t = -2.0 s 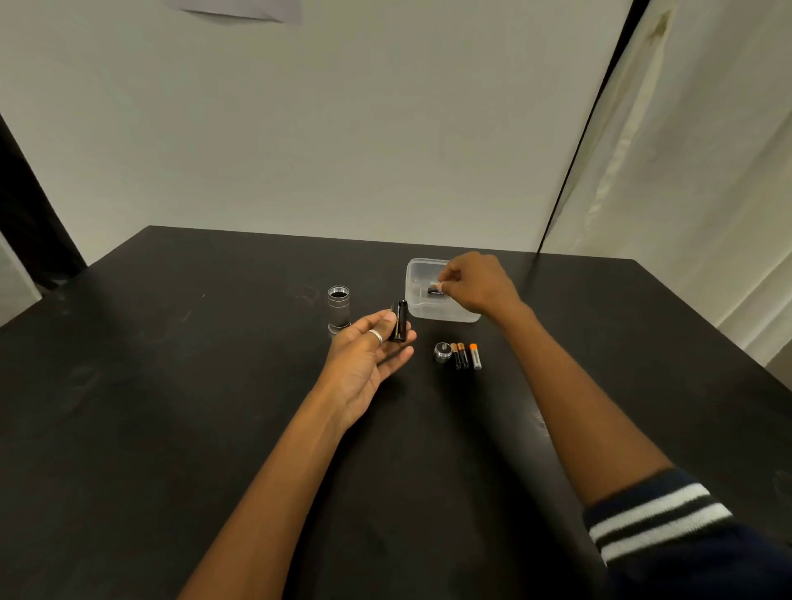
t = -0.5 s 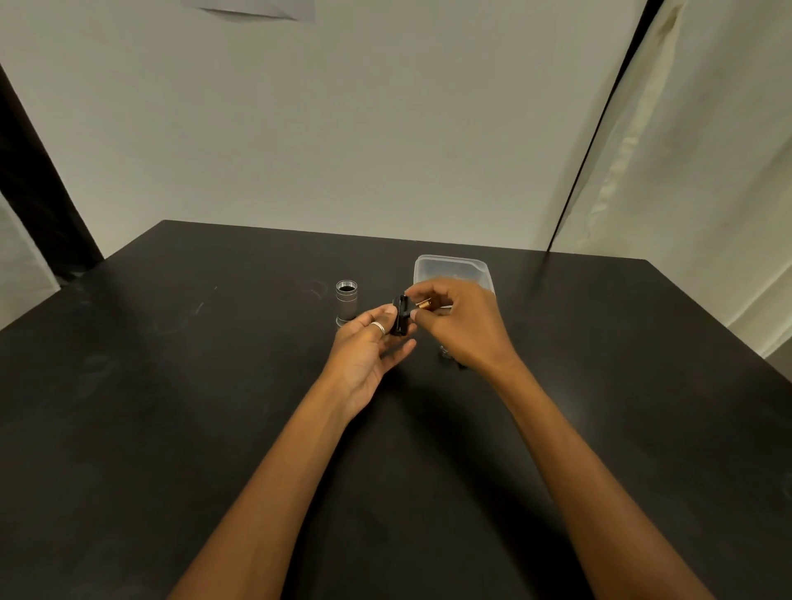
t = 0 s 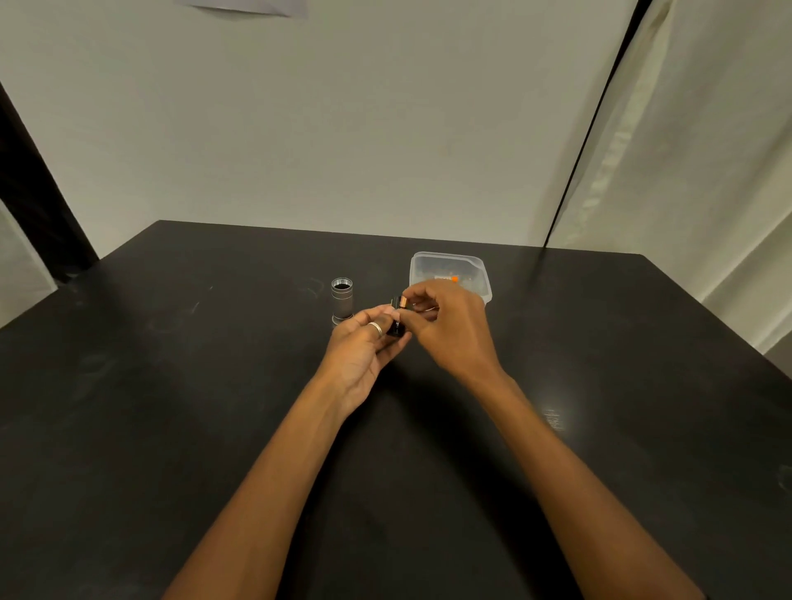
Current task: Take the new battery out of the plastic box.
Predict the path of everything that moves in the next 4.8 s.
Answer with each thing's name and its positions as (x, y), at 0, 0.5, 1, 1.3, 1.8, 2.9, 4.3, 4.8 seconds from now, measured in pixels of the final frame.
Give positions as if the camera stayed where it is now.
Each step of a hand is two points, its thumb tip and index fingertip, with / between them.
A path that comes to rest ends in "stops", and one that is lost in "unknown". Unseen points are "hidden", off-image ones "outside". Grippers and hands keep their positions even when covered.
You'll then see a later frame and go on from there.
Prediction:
silver and orange battery: (447, 280) (447, 280) (447, 280) (447, 280) (447, 280) hidden (446, 290) (406, 307)
left hand: (391, 315)/(399, 310) (389, 310)/(398, 305) (388, 306)/(399, 303) (397, 303)/(410, 303) (391, 304)/(407, 301) (390, 310)/(403, 300) (392, 312)/(402, 300) (396, 311)/(400, 294)
right hand: (400, 311)/(404, 298) (391, 336)/(400, 296) (392, 330)/(400, 285) (399, 327)/(403, 283) (393, 327)/(403, 277) (447, 281)/(443, 272) (448, 293)/(446, 269) (413, 309)/(412, 306)

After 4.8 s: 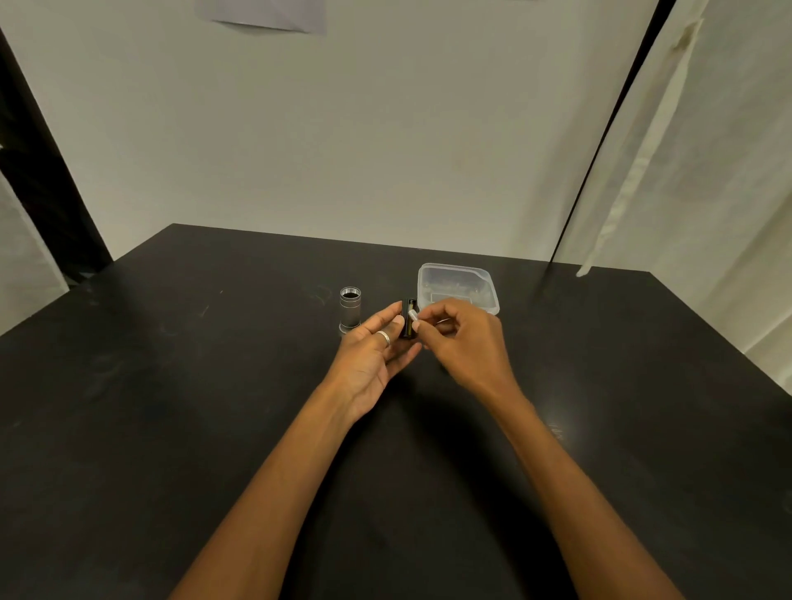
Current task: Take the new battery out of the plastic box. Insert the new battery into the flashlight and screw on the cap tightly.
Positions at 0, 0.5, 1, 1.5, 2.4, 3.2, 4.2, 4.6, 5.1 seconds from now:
silver flashlight body: (350, 310) (350, 310) (350, 310) (350, 310) (351, 314) (387, 323) stops
silver flashlight end cap: (450, 356) (450, 356) (450, 356) (450, 356) (450, 356) (450, 356) (448, 355) (449, 309) (432, 314)
black battery holder: (408, 319) (412, 321) (420, 326) (423, 317) (427, 310) (433, 303) hidden hidden hidden
silver and orange battery: (413, 318) (415, 322) (421, 328) (423, 318) (425, 313) (432, 305) hidden hidden hidden
left hand: (403, 322)/(407, 304) (406, 325)/(413, 310) (416, 327)/(426, 311) (401, 322)/(397, 310) (364, 324)/(347, 315) (392, 332)/(392, 301) (394, 332)/(392, 303) (395, 333)/(393, 303) (391, 337)/(392, 307)
right hand: (420, 320)/(419, 317) (409, 334)/(407, 306) (425, 320)/(425, 303) (418, 325)/(421, 297) (430, 311)/(436, 293) (436, 305)/(444, 288) (442, 362)/(443, 356) (449, 312)/(443, 294) (433, 327)/(433, 305)

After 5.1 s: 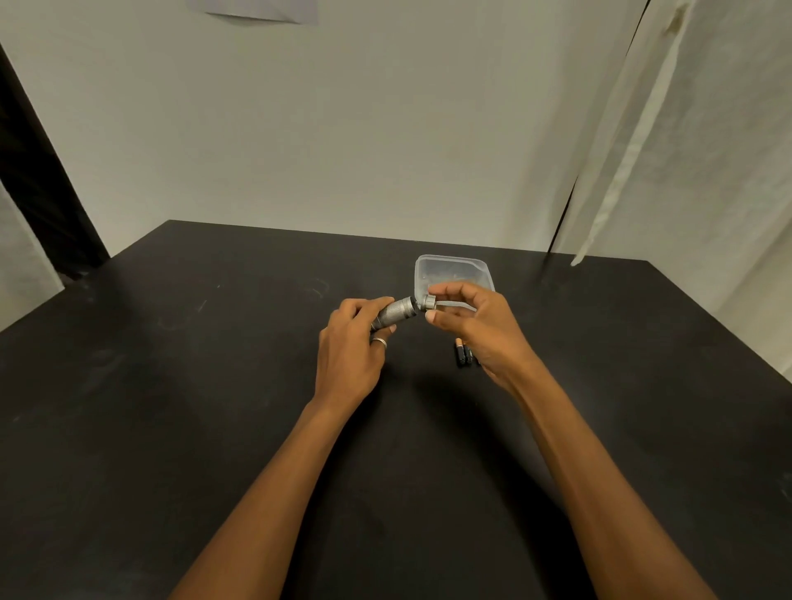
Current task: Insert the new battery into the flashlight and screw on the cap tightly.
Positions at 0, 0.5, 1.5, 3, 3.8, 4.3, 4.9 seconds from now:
silver flashlight end cap: (428, 303) (422, 308) (424, 317) stops
right hand: (430, 317)/(430, 294) (427, 316)/(424, 294) (425, 302)/(426, 309) (428, 332)/(420, 306) (438, 286)/(433, 337) (427, 309)/(427, 317) (426, 308)/(428, 319)

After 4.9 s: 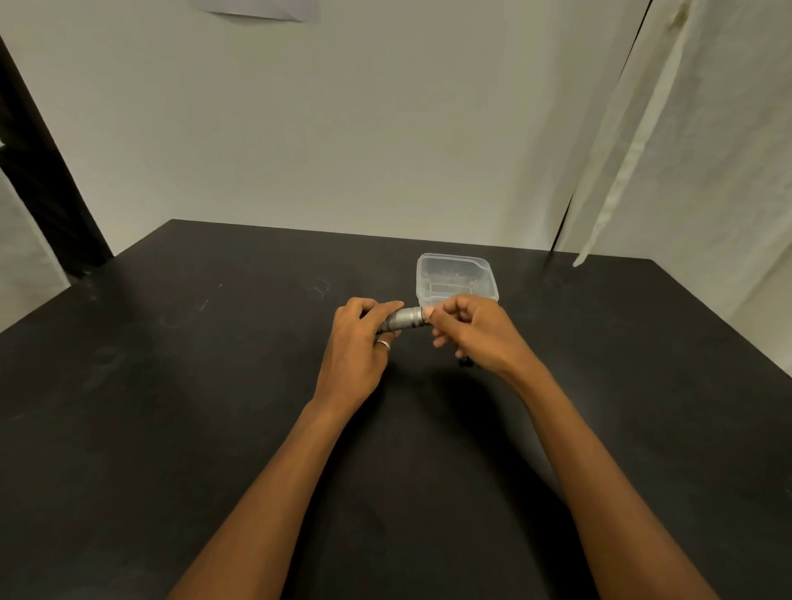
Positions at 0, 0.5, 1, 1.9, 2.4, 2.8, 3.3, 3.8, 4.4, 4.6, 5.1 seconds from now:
left hand: (389, 333)/(399, 302) (390, 337)/(394, 304) (394, 333)/(392, 315) (395, 336)/(395, 316) (395, 336)/(397, 317) (396, 335)/(398, 315) (394, 334)/(396, 315) (394, 335)/(396, 314) (395, 334)/(396, 313) (397, 334)/(399, 315) (377, 329)/(362, 274)
right hand: (428, 307)/(430, 317) (432, 300)/(434, 332) (428, 307)/(429, 326) (426, 322)/(425, 309) (430, 304)/(431, 321) (433, 297)/(435, 339) (429, 307)/(432, 330) (428, 314)/(430, 310) (429, 300)/(432, 335) (433, 301)/(432, 336) (414, 308)/(411, 305)

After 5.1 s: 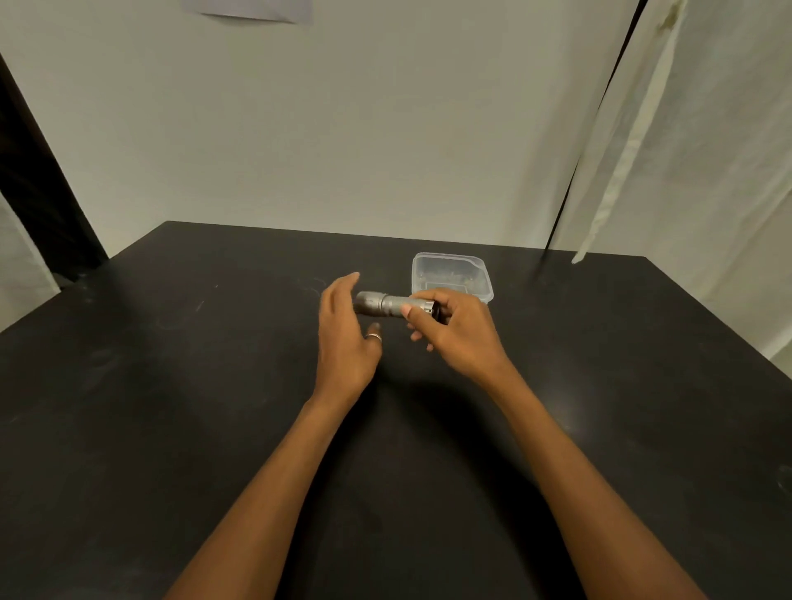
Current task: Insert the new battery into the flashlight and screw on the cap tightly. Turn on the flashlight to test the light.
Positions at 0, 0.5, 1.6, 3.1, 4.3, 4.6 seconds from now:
silver flashlight body: (391, 306) (366, 321) stops
silver flashlight end cap: (432, 309) (360, 352) (367, 354) (363, 358) stops
left hand: (373, 328)/(357, 274) (367, 296)/(389, 307) (370, 299)/(388, 309) (368, 300)/(384, 316) (370, 292)/(396, 284) (371, 295)/(391, 308)
right hand: (409, 307)/(406, 303) (358, 357)/(362, 320) (366, 359)/(362, 324) (367, 360)/(356, 331) (361, 370)/(352, 333) (356, 371)/(352, 334)

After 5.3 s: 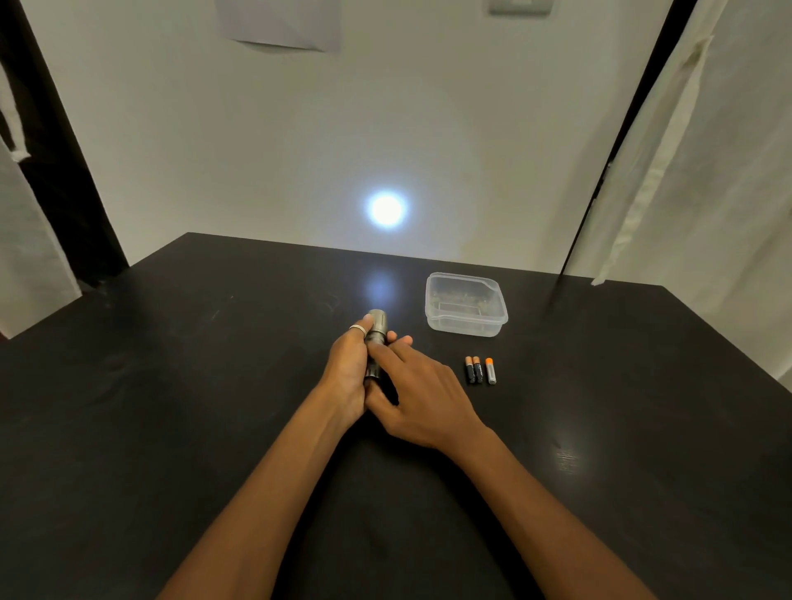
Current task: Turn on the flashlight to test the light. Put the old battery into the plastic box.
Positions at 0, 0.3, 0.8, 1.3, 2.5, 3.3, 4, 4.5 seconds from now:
silver flashlight body: (375, 343) (376, 342) (378, 339) (376, 341) (384, 296) (328, 254) (329, 261) (329, 261)
silver flashlight end cap: (372, 374) (372, 373) (371, 377) (369, 376) (387, 265) (331, 234) stops
left hand: (374, 319)/(389, 326) (378, 318)/(393, 327) (380, 317)/(395, 330) (378, 312)/(384, 300) (384, 338)/(381, 314) (320, 278)/(318, 271) (404, 283)/(391, 250) (439, 340)/(427, 306)
right hand: (369, 382)/(363, 346) (369, 381)/(364, 347) (376, 379)/(366, 352) (394, 378)/(371, 332) (370, 306)/(378, 322) (322, 266)/(334, 278) (405, 252)/(400, 260) (471, 379)/(465, 340)

